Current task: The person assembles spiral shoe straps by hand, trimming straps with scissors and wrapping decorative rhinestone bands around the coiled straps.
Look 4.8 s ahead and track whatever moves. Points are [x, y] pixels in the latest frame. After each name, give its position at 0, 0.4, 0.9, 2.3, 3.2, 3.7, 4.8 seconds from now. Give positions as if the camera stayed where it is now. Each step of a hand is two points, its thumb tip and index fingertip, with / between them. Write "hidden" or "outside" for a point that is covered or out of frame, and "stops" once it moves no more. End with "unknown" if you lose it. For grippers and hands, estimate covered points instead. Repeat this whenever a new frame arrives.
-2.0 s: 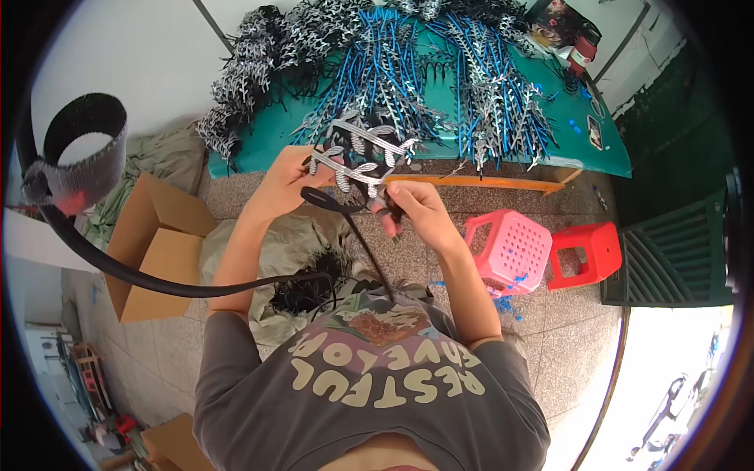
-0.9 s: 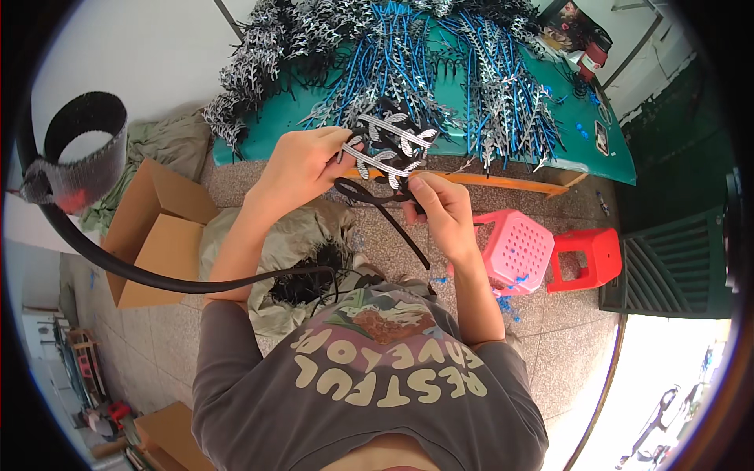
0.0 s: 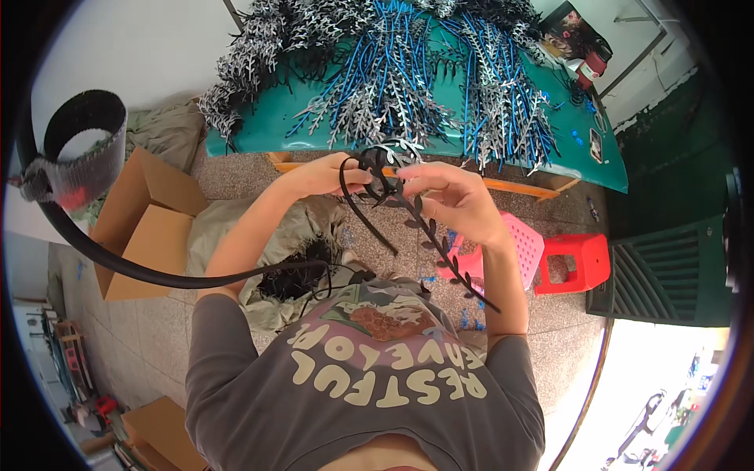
black spiral strap wrapped with silver leaf band: [384, 173] [393, 190] [400, 202] [358, 180] [371, 175] [370, 177] [362, 185]
left hand: [368, 180]/[352, 193] [384, 195]/[372, 207] [382, 213]/[356, 219] [340, 182]/[341, 177] [344, 192]/[351, 178] [346, 181]/[347, 176] [343, 186]/[348, 176]
right hand: [425, 206]/[404, 173] [408, 189]/[404, 175] [401, 186]/[400, 167] [369, 174]/[383, 138] [376, 167]/[376, 157] [398, 152]/[399, 138] [369, 169]/[370, 157]

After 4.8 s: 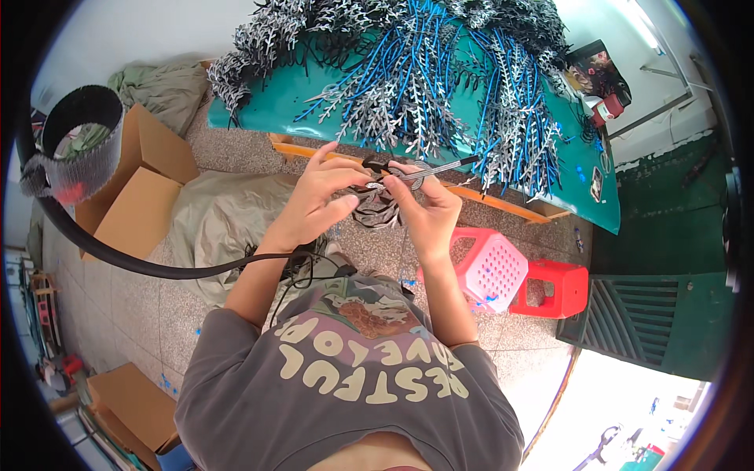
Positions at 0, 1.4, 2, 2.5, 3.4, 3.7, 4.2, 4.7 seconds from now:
black spiral strap wrapped with silver leaf band: [379, 199] [340, 159] [372, 98] outside hidden hidden hidden hidden
rhinestone leaf band: hidden hidden hidden hidden [469, 11] [479, 52] [482, 126] [479, 130]
blue backing strip: hidden hidden hidden hidden [475, 7] [498, 50] [483, 125] [490, 131]
left hand: [359, 198]/[367, 187] [329, 151]/[332, 153] [353, 95]/[358, 101] outside [442, 30]/[445, 27] [403, 70]/[408, 77] [398, 102]/[393, 110] [388, 102]/[393, 105]
right hand: [388, 183]/[392, 171] [351, 136]/[357, 117] [377, 70]/[385, 58] [467, 66]/[466, 66] [460, 5]/[461, 3] [569, 39]/[555, 33] [592, 148]/[581, 154] [560, 149]/[559, 170]

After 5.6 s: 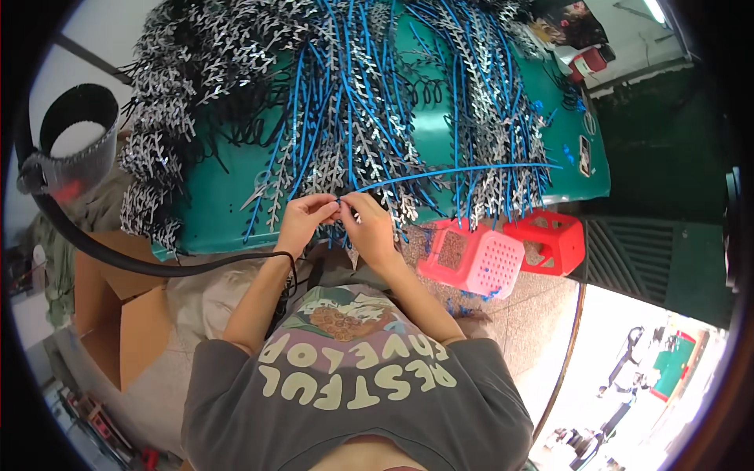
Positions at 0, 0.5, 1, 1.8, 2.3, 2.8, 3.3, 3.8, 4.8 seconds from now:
rhinestone leaf band: [442, 175] [452, 175] [461, 172] [430, 179] [416, 185] [423, 175] [446, 301] [523, 222] [523, 147]
blue backing strip: [450, 171] [460, 170] [467, 168] [542, 170] hidden hidden hidden hidden hidden
left hand: [332, 204]/[333, 200] [337, 199]/[338, 197] [354, 196]/[354, 194] [281, 193]/[280, 190] [238, 176]/[242, 182] [340, 177]/[342, 176] [434, 332]/[430, 329] [280, 153]/[290, 143] [292, 182]/[301, 185]
right hand: [344, 206]/[346, 200] [349, 201]/[352, 194] [368, 196]/[368, 192] [617, 179]/[613, 176] [681, 258]/[681, 260] [497, 289]/[500, 289] [446, 304]/[462, 303] [648, 265]/[651, 256] [647, 43]/[628, 30]

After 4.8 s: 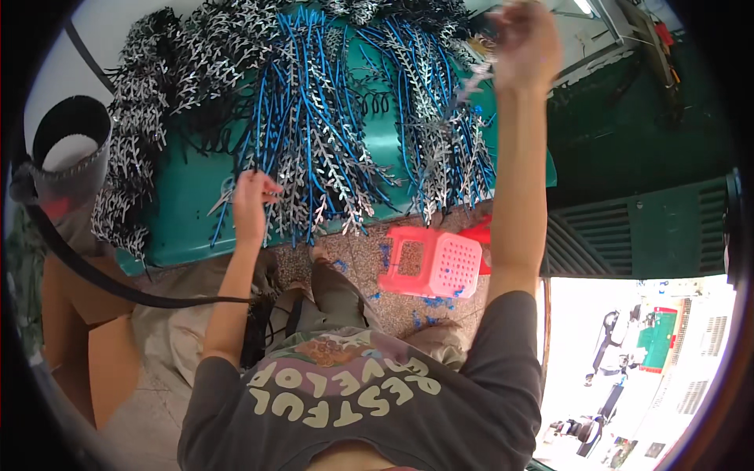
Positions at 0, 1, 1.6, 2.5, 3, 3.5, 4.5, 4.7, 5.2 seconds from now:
rhinestone leaf band: [454, 112] [558, 194] [564, 316] [393, 352] [359, 376] [391, 367] [400, 393] [403, 393] [402, 400]
black coiled strap: hidden [393, 151] [430, 159] [352, 357] [326, 387] [353, 390] [353, 403] stops
left hand: [258, 174]/[266, 179] [411, 174]/[405, 162] [445, 166]/[436, 163] [337, 387]/[342, 380] [331, 373]/[334, 363] [344, 378]/[345, 377] [353, 393]/[353, 394] stops
right hand: [539, 11]/[523, 7] [677, 214]/[677, 212] [631, 359]/[632, 355] [397, 339]/[381, 340] [353, 361]/[341, 365] [394, 359]/[380, 354] [389, 378]/[366, 364] stops

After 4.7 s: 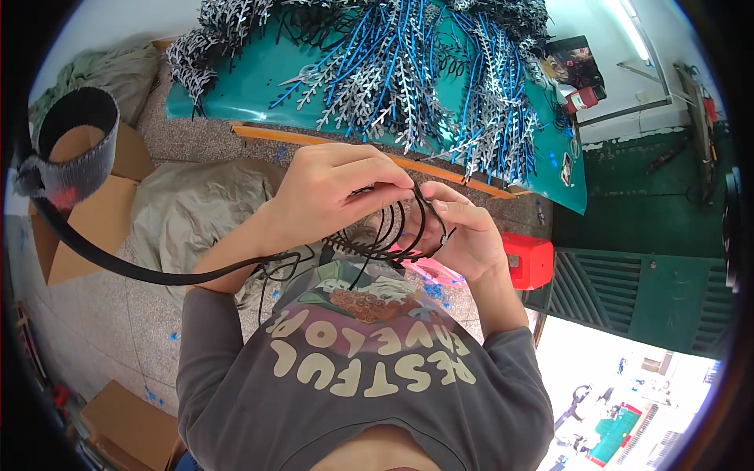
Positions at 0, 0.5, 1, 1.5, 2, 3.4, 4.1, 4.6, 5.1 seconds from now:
rhinestone leaf band: [441, 235] [442, 234] [441, 230] [426, 234] [388, 197] [262, 90] [265, 88] [272, 91] [277, 93]
black coiled strap: [384, 225] [386, 222] [381, 217] [377, 217] [353, 199] [228, 152] [244, 137] [248, 147] [247, 145]
scissors with clear handles: [300, 80] [300, 80] [300, 80] [300, 80] [300, 80] [303, 79] [302, 41] [285, 51] [290, 50]
left hand: [397, 195]/[399, 182] [398, 192]/[398, 180] [396, 188]/[395, 176] [394, 186]/[393, 174] [369, 169]/[370, 156] [236, 106]/[243, 107] [247, 88]/[253, 90] [259, 94]/[260, 93] [266, 90]/[267, 92]
right hand: [438, 203]/[418, 183] [439, 203]/[416, 186] [441, 194]/[416, 178] [427, 202]/[403, 185] [397, 194]/[402, 170] [318, 79]/[315, 77] [304, 67]/[307, 43] [327, 73]/[307, 39] [329, 72]/[317, 42]

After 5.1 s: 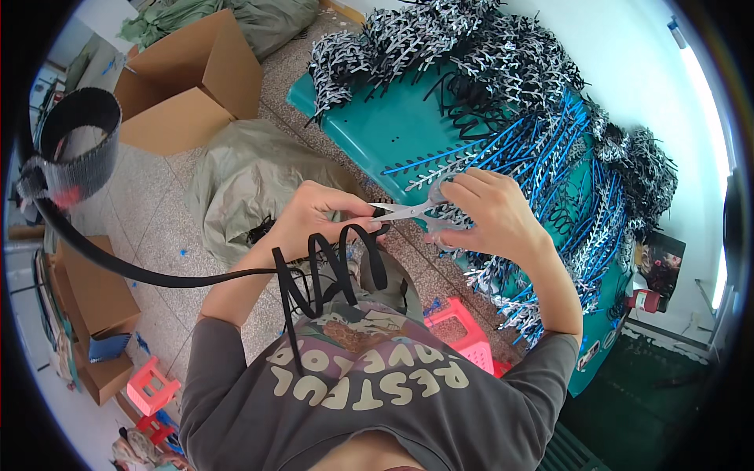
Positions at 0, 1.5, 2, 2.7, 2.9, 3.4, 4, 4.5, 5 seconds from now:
rhinestone leaf band: [383, 232] [371, 205] [372, 211] [377, 214] [374, 215] [377, 214] [377, 213] [378, 194] [351, 254]
black coiled strap: [329, 270] [323, 239] [324, 244] [329, 248] [327, 247] [326, 243] [327, 243] [330, 227] [278, 265]
scissors with clear handles: [417, 211] [403, 191] [397, 188] [403, 190] [402, 192] [406, 193] [406, 193] [428, 141] [448, 173]
left hand: [374, 225]/[375, 220] [364, 198]/[361, 194] [364, 204]/[363, 198] [368, 209]/[366, 199] [367, 209]/[363, 200] [368, 204]/[367, 199] [370, 204]/[370, 199] [339, 185]/[347, 172] [313, 208]/[328, 198]
right hand: [442, 233]/[451, 196] [414, 226]/[429, 201] [408, 229]/[416, 195] [419, 222]/[424, 184] [423, 224]/[426, 187] [422, 226]/[431, 192] [412, 229]/[430, 200] [438, 145]/[438, 149] [356, 243]/[347, 234]

